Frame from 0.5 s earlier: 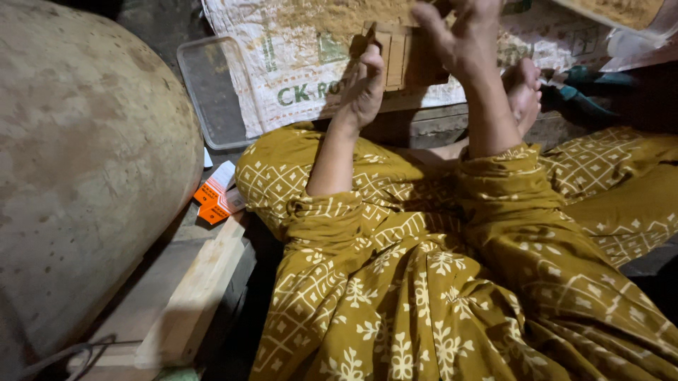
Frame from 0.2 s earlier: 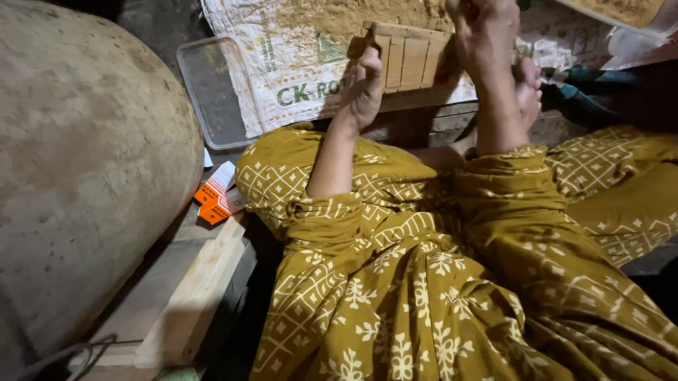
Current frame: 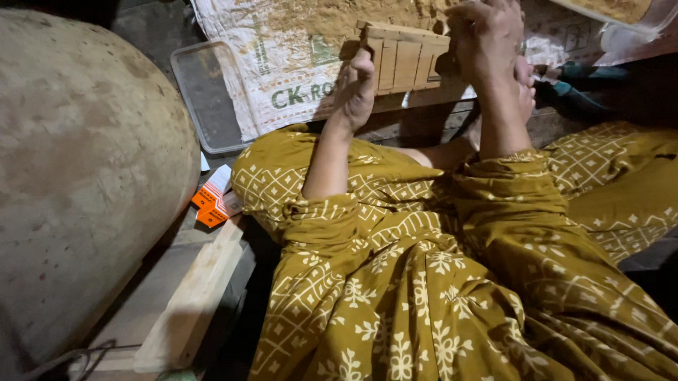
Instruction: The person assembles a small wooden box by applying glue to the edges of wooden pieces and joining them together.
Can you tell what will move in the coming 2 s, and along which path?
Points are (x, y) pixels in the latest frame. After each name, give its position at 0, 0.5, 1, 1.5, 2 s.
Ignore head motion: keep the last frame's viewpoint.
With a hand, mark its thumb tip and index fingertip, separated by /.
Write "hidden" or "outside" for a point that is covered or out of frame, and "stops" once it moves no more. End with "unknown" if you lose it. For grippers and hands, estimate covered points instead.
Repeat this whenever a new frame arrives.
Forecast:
left hand: (360, 61)/(387, 68) (354, 62)/(376, 69) (357, 56)/(387, 56) (362, 55)/(383, 67) (351, 55)/(347, 45)
right hand: (453, 12)/(451, 14) (446, 44)/(455, 22) (460, 29)/(460, 35) (440, 41)/(457, 31) (459, 39)/(461, 27)

